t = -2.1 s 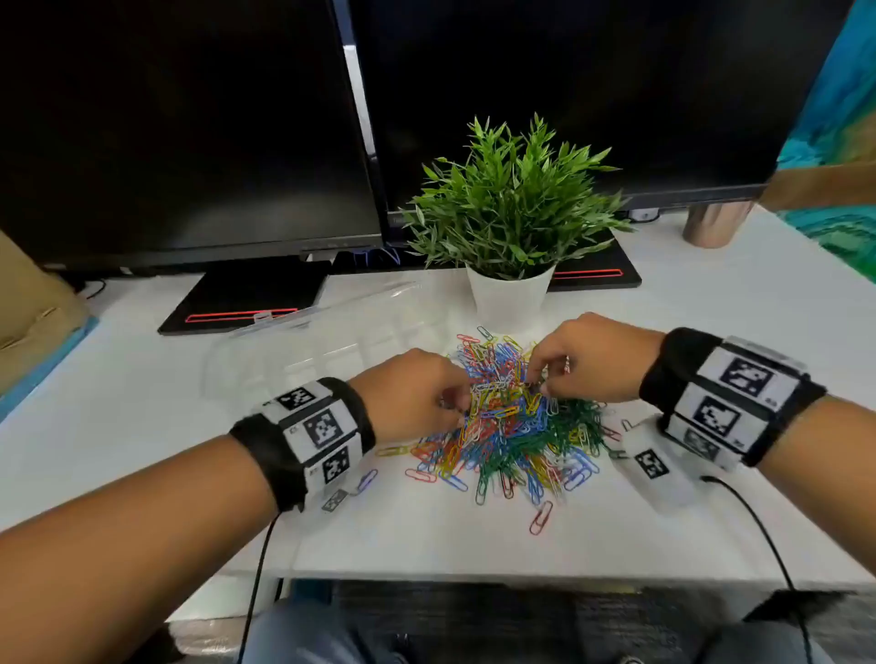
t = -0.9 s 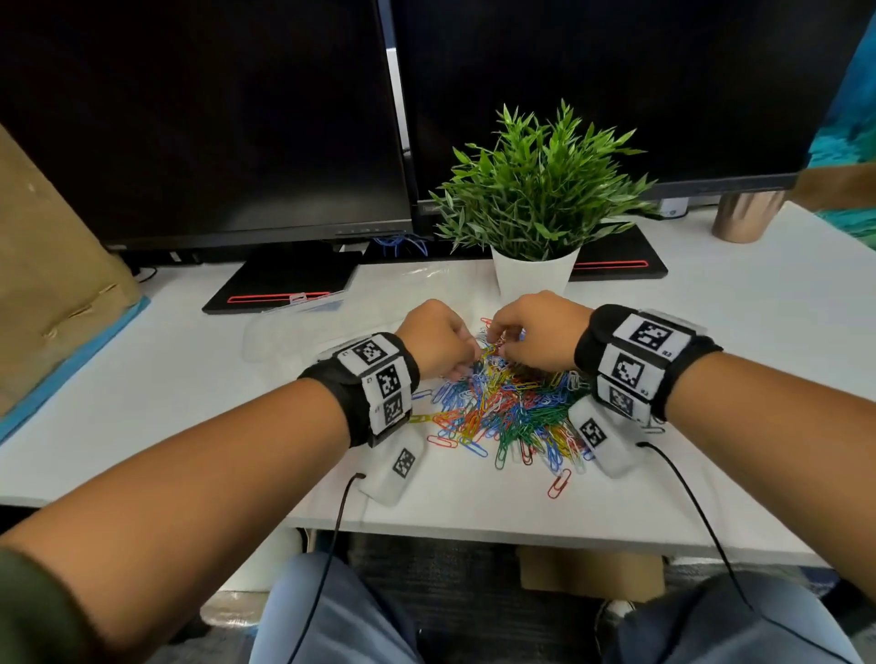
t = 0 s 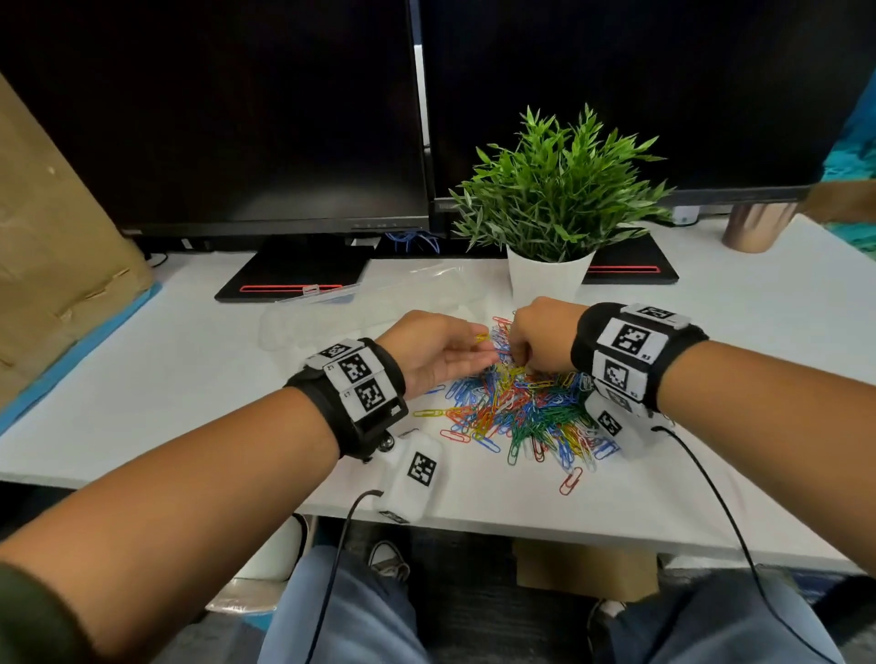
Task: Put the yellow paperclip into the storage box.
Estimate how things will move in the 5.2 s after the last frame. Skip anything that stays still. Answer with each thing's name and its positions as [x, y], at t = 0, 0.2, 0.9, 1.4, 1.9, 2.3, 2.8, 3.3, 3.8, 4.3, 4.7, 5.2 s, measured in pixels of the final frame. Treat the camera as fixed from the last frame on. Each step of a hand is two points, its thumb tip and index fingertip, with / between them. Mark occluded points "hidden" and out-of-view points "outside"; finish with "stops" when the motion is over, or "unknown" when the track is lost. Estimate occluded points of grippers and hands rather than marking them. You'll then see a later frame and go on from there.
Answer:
bunch of yellow paperclips: hidden hidden [485, 352] [484, 356] [499, 358] [511, 363] [491, 360] [499, 354] [462, 351] [464, 357] [469, 359] [484, 359]
left hand: [474, 344]/[486, 337] [471, 343]/[483, 333] [492, 338]/[507, 335] [492, 341]/[509, 341] [507, 346]/[523, 345] [521, 350]/[533, 350] [505, 351]/[515, 343] [516, 335]/[518, 337] [468, 335]/[483, 336] [471, 336]/[485, 343] [475, 339]/[488, 345] [501, 333]/[507, 337]
right hand: [524, 361]/[517, 363] [523, 351]/[530, 361] [507, 333]/[511, 338] [554, 385]/[581, 376] [566, 352]/[573, 356] [526, 343]/[535, 348] [548, 373]/[557, 368] [528, 340]/[532, 346] [536, 383]/[537, 376] [540, 382]/[540, 376] [548, 364]/[537, 363] [502, 342]/[505, 333]

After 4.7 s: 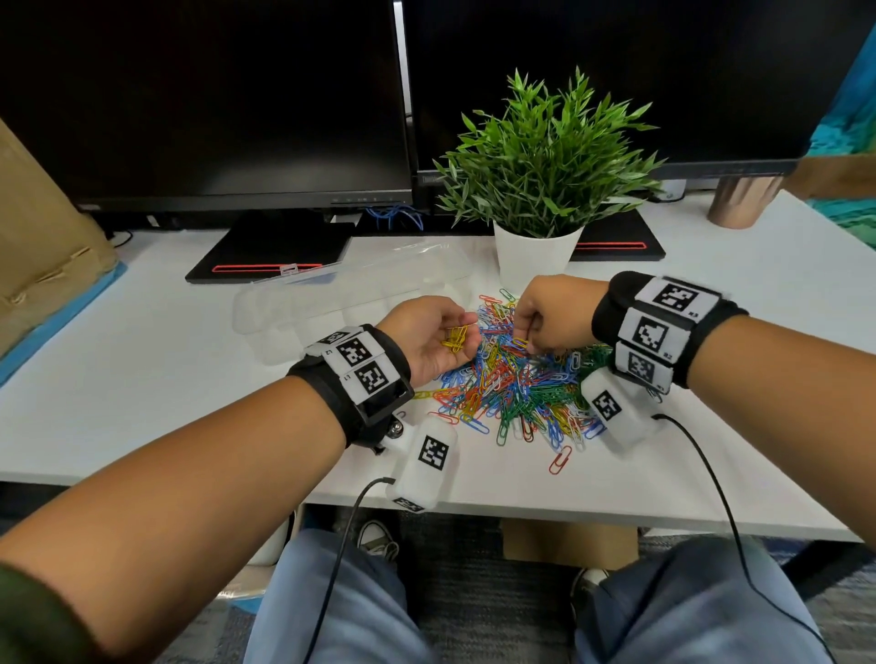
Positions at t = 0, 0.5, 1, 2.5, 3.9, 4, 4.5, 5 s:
bunch of yellow paperclips: [456, 338] [471, 338] [438, 334] [446, 335] [439, 333] [435, 331] [432, 333] [434, 341]
left hand: [462, 318]/[475, 324] [489, 311]/[495, 315] [442, 320]/[457, 316] [449, 315]/[460, 319] [448, 313]/[459, 316] [443, 313]/[454, 315] [438, 308]/[454, 314] [445, 317]/[460, 323]
right hand: [536, 342]/[525, 341] [490, 321]/[492, 312] [494, 355]/[489, 345] [493, 359]/[482, 350] [487, 317]/[482, 325] [478, 356]/[481, 356] [486, 376]/[483, 379] [492, 327]/[479, 328]

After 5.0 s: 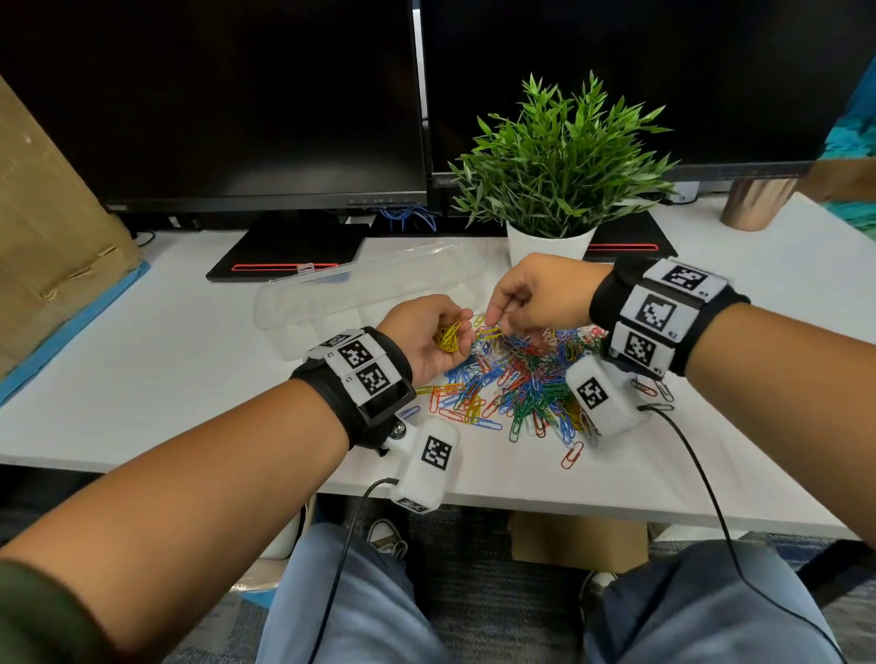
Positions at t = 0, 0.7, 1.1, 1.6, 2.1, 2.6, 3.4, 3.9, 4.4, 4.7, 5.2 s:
bunch of yellow paperclips: [449, 338] [401, 338] [371, 353] [383, 360] [406, 353] [400, 336] [414, 355] [438, 348] [440, 350] [441, 351] [467, 351]
left hand: [460, 315]/[474, 320] [409, 313]/[422, 319] [368, 316]/[393, 330] [379, 323]/[404, 338] [404, 322]/[426, 330] [404, 316]/[400, 328] [422, 314]/[433, 332] [445, 320]/[456, 325] [440, 306]/[435, 320] [453, 313]/[459, 323] [495, 319]/[493, 326]
right hand: [505, 324]/[492, 326] [433, 310]/[450, 320] [404, 375]/[413, 376] [421, 388]/[435, 384] [422, 328]/[415, 329] [433, 407]/[452, 396] [467, 330]/[463, 337] [510, 308]/[503, 315] [507, 350]/[501, 347] [518, 337]/[518, 349] [510, 322]/[502, 319]

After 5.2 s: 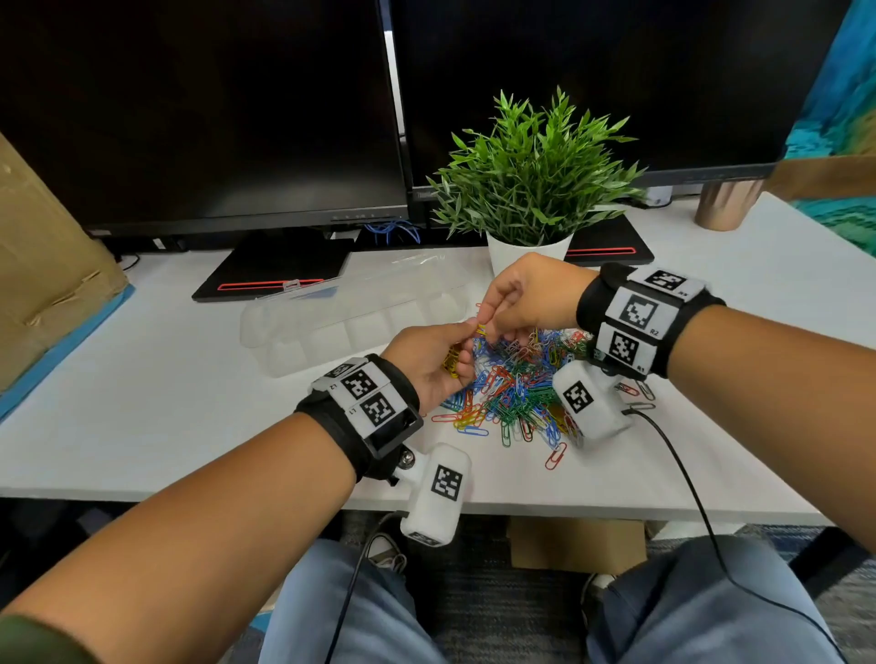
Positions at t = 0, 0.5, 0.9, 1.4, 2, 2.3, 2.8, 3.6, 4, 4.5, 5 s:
bunch of yellow paperclips: [452, 360] [460, 356] [466, 359] [497, 351] [470, 356] [472, 359] [479, 355] [490, 349] [479, 348] [478, 353] [494, 352]
left hand: [477, 327]/[476, 334] [466, 340]/[475, 332] [470, 348]/[490, 336] [497, 313]/[515, 324] [476, 335]/[493, 328] [485, 337]/[496, 336] [503, 327]/[504, 332] [492, 316]/[504, 325] [496, 327]/[505, 324] [491, 334]/[505, 331] [504, 324]/[519, 330]
right hand: [492, 330]/[485, 327] [537, 349]/[568, 349] [540, 337]/[553, 338] [513, 310]/[516, 316] [533, 329]/[540, 324] [522, 329]/[539, 330] [513, 312]/[527, 327] [528, 293]/[535, 305] [541, 308]/[551, 296] [540, 328]/[544, 322] [518, 313]/[515, 315]

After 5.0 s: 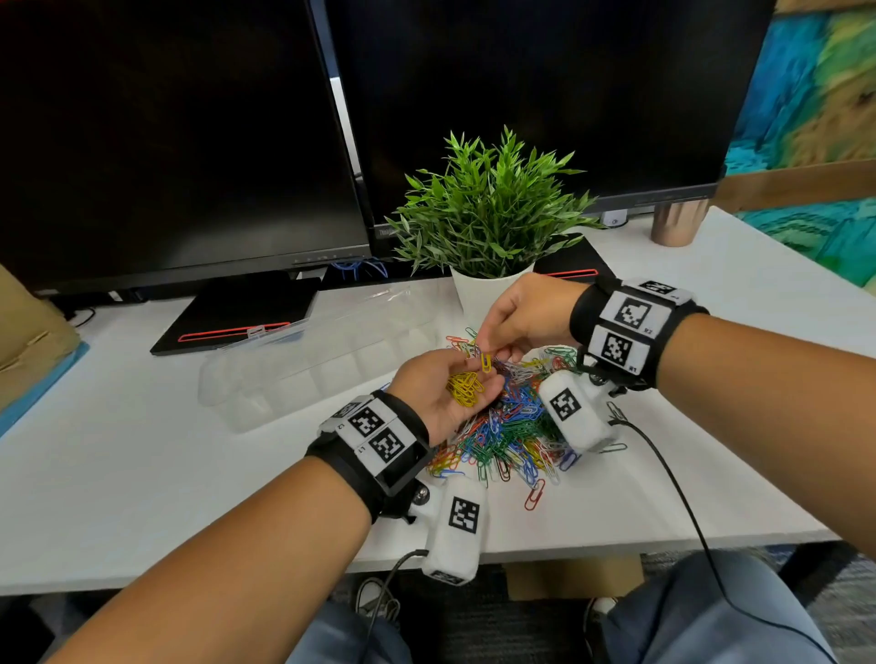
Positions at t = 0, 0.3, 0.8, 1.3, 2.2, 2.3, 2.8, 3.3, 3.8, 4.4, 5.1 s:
bunch of yellow paperclips: [465, 389] [467, 386] [464, 387] [472, 383] [459, 383] [458, 383] [475, 385] [470, 403] [476, 398] [479, 405] [494, 410]
left hand: [473, 359]/[488, 365] [475, 356]/[488, 362] [478, 365]/[487, 366] [477, 354]/[490, 356] [461, 358]/[480, 365] [459, 359]/[480, 365] [477, 362]/[495, 367] [479, 363]/[484, 374] [485, 371]/[506, 375] [490, 378]/[510, 383] [507, 377]/[526, 382]
right hand: [486, 347]/[483, 349] [492, 342]/[492, 343] [536, 354]/[532, 362] [483, 359]/[483, 358] [510, 362]/[535, 353] [511, 361]/[537, 351] [506, 351]/[502, 354] [562, 392]/[568, 399] [570, 409]/[582, 410] [565, 402]/[574, 391] [516, 391]/[516, 392]

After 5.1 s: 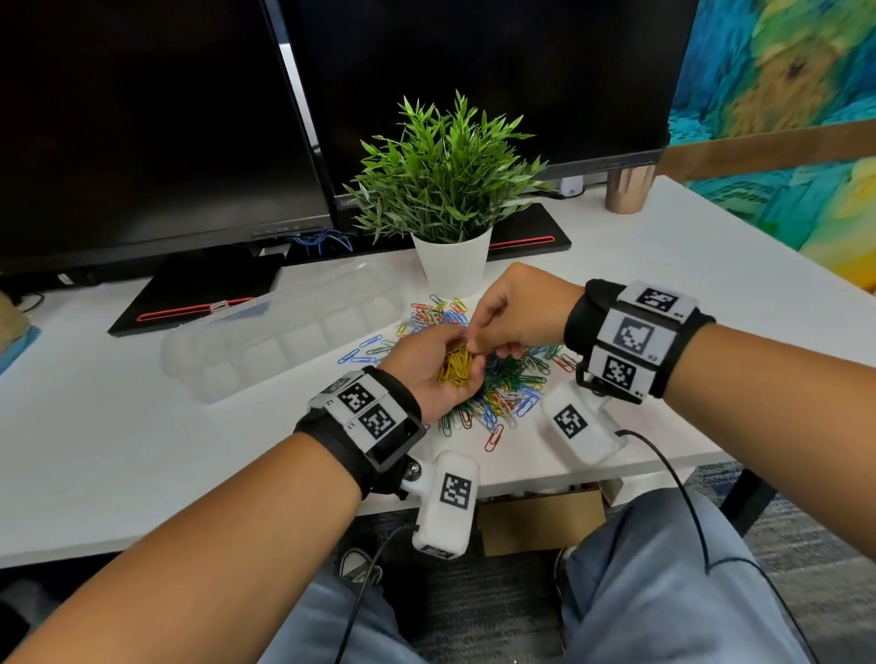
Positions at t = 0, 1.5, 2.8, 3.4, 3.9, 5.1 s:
bunch of yellow paperclips: [456, 366] [446, 365] [422, 369] [424, 367] [404, 361] [208, 381]
left hand: [467, 334]/[484, 337] [457, 339]/[464, 345] [430, 337]/[446, 346] [422, 311]/[454, 327] [393, 328]/[402, 331] [153, 284]/[180, 289]
right hand: [474, 344]/[474, 345] [464, 346]/[475, 352] [495, 356]/[508, 364] [439, 335]/[447, 352] [413, 323]/[428, 341] [438, 332]/[437, 349]

